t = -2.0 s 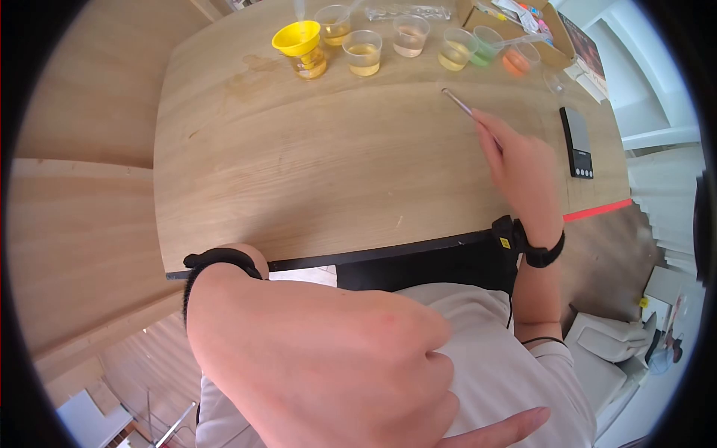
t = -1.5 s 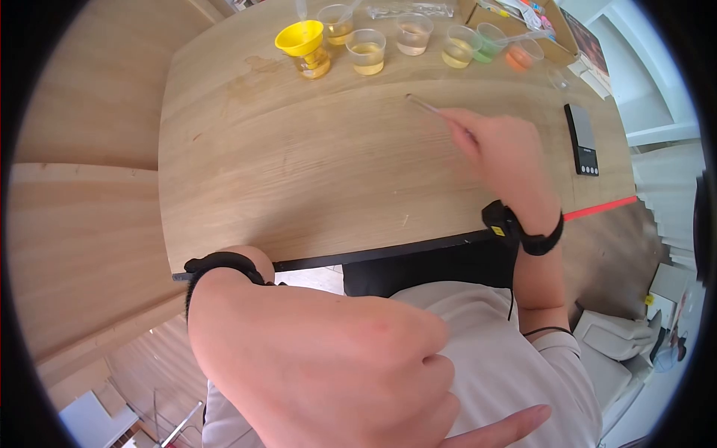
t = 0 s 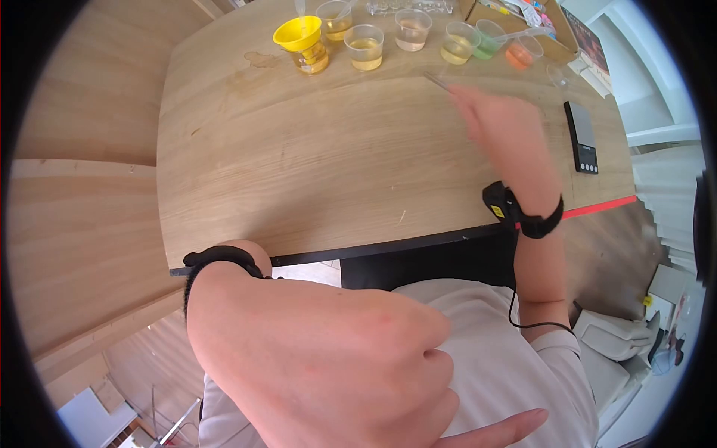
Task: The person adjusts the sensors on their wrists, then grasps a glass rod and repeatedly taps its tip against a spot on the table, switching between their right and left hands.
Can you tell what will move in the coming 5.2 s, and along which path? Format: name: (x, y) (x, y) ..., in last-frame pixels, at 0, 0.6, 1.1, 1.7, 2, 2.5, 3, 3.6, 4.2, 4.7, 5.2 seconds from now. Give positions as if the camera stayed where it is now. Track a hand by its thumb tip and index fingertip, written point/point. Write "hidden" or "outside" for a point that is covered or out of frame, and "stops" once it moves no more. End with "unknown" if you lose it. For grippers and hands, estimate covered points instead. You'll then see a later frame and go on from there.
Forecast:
thin glass stirring rod: (451, 92) (474, 92) (429, 103) (450, 92) (390, 97) (413, 100) (490, 99) (507, 109) (510, 109) (516, 111) (393, 115)
left hand: (433, 420)/(513, 403) (426, 425)/(527, 416) (383, 396)/(337, 403) (383, 388)/(346, 398) (393, 402)/(378, 408) (403, 415)/(448, 413) (416, 385)/(367, 396) (381, 369)/(352, 384) (404, 374)/(354, 390) (408, 384)/(351, 397) (387, 397)/(352, 407)
right hand: (462, 113)/(461, 106) (477, 103)/(471, 89) (440, 115)/(429, 101) (447, 100)/(444, 88) (404, 106)/(397, 98) (423, 110)/(415, 101) (491, 105)/(490, 96) (509, 112)/(507, 104) (515, 112)/(510, 110) (518, 113)/(517, 115) (410, 122)/(392, 105)

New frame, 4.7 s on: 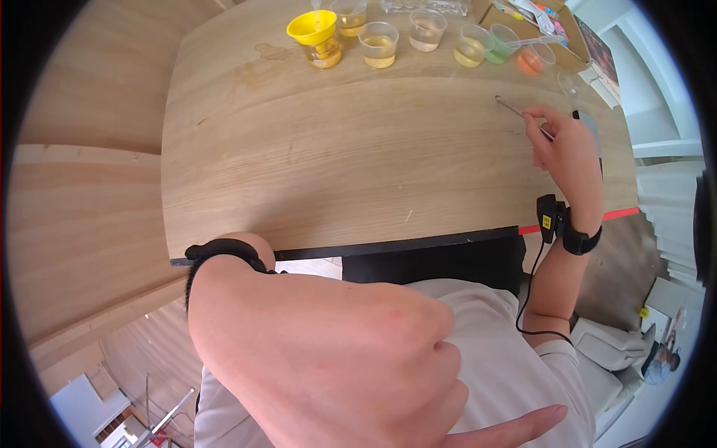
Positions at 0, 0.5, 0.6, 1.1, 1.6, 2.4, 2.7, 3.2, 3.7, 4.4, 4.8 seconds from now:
thin glass stirring rod: (527, 118) (406, 114) (358, 123) (433, 115) (397, 111) (419, 112) (355, 167) (390, 158) (443, 164) (377, 182) (431, 96)
left hand: (415, 385)/(361, 397) (393, 397)/(361, 407) (409, 418)/(459, 415) (399, 392)/(354, 383) (398, 443)/(512, 412) (394, 445)/(501, 419) (404, 444)/(504, 418) (394, 443)/(493, 421) (397, 440)/(497, 416) (403, 438)/(496, 418) (398, 435)/(493, 413)
right hand: (528, 119)/(528, 121) (423, 123)/(406, 105) (392, 136)/(369, 120) (455, 145)/(451, 139) (411, 137)/(400, 119) (432, 151)/(432, 145) (401, 192)/(400, 188) (414, 186)/(402, 167) (452, 197)/(448, 181) (413, 210)/(401, 188) (441, 122)/(438, 114)

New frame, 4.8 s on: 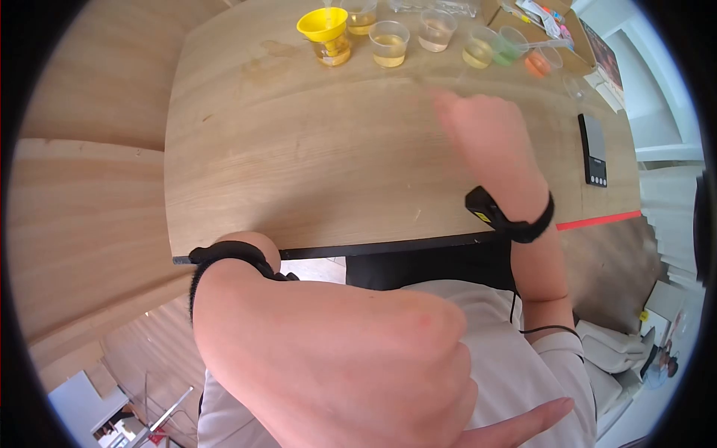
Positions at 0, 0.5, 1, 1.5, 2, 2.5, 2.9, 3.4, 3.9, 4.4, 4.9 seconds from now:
thin glass stirring rod: (441, 97) (377, 169) (457, 169) (367, 152) (459, 165) (444, 147) (529, 139) (391, 155) (445, 139) (418, 165) (440, 142)
left hand: (411, 437)/(506, 413) (423, 431)/(516, 406) (413, 428)/(506, 401) (423, 428)/(510, 401) (418, 425)/(505, 400) (412, 423)/(494, 401) (420, 422)/(500, 397) (419, 412)/(498, 381) (419, 409)/(494, 379) (412, 409)/(484, 381) (414, 410)/(481, 387)
right hand: (450, 123)/(448, 115) (412, 201)/(411, 196) (477, 189)/(474, 182) (398, 169)/(367, 143) (480, 191)/(474, 182) (464, 176)/(456, 162) (537, 144)/(535, 136) (411, 168)/(392, 150) (445, 148)/(451, 146) (432, 168)/(440, 170) (448, 147)/(456, 149)

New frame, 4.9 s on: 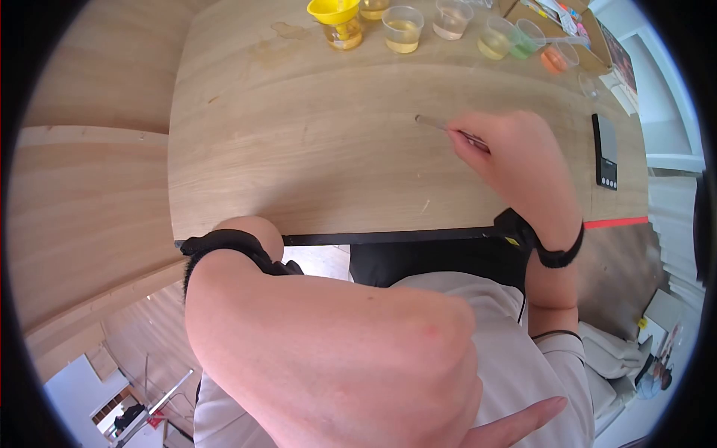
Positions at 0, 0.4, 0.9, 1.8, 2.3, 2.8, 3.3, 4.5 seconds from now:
thin glass stirring rod: (453, 131) (397, 116) (488, 88) (448, 109) (471, 99) (464, 103) (463, 118) (456, 113)
left hand: (414, 411)/(486, 393) (421, 408)/(494, 388) (414, 405)/(482, 386) (413, 399)/(477, 384) (420, 397)/(482, 382) (416, 392)/(474, 377) (421, 390)/(477, 379) (412, 389)/(458, 384)
right hand: (462, 137)/(469, 140) (417, 116)/(424, 111) (479, 102)/(487, 101) (455, 120)/(459, 117) (478, 109)/(482, 107) (471, 115)/(470, 110) (473, 127)/(471, 119) (471, 124)/(468, 119)

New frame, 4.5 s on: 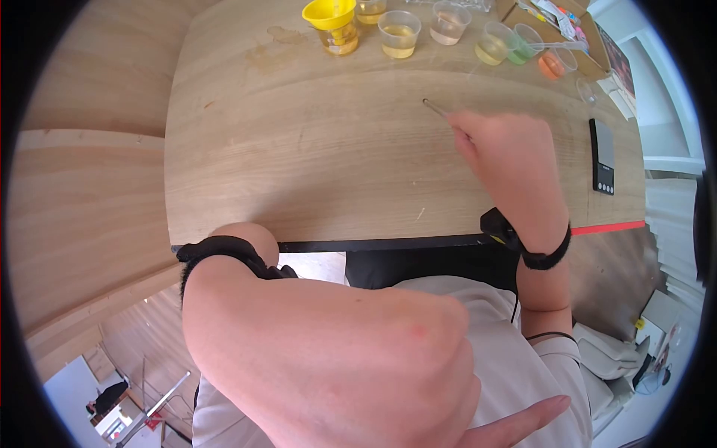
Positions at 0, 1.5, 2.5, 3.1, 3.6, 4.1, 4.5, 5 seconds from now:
left hand: (404, 399)/(446, 398) (392, 397)/(418, 405) (387, 395)/(403, 407) (386, 394)/(395, 411) (386, 397)/(391, 416) (383, 388)/(383, 411) (398, 391)/(397, 424) (458, 426)/(522, 409)
right hand: (467, 133)/(464, 127) (452, 148)/(457, 151) stops

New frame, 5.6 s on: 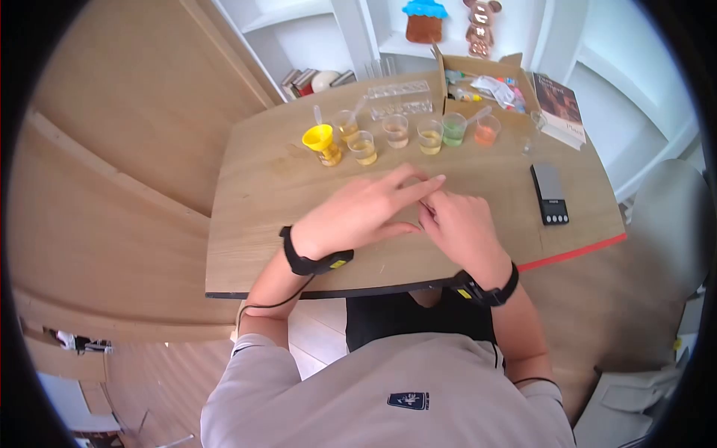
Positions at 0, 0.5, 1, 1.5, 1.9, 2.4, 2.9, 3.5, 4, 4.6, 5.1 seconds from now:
thin glass stirring rod: (423, 205) (447, 223) (404, 232) (367, 185) (350, 187) (339, 186) (332, 192) (340, 185) (350, 183) (352, 176) (350, 175)
left hand: (413, 229)/(444, 179) (446, 233)/(456, 221) (409, 235)/(413, 214) (358, 182)/(358, 174) (338, 178)/(333, 172) (330, 177)/(322, 169) (322, 183)/(310, 176) (333, 179)/(328, 169) (345, 178)/(338, 163) (350, 174)/(345, 154) (350, 171)/(346, 160)
right hand: (425, 214)/(425, 206) (544, 214)/(553, 210) (612, 197)/(616, 196) (615, 200)/(616, 201) stops

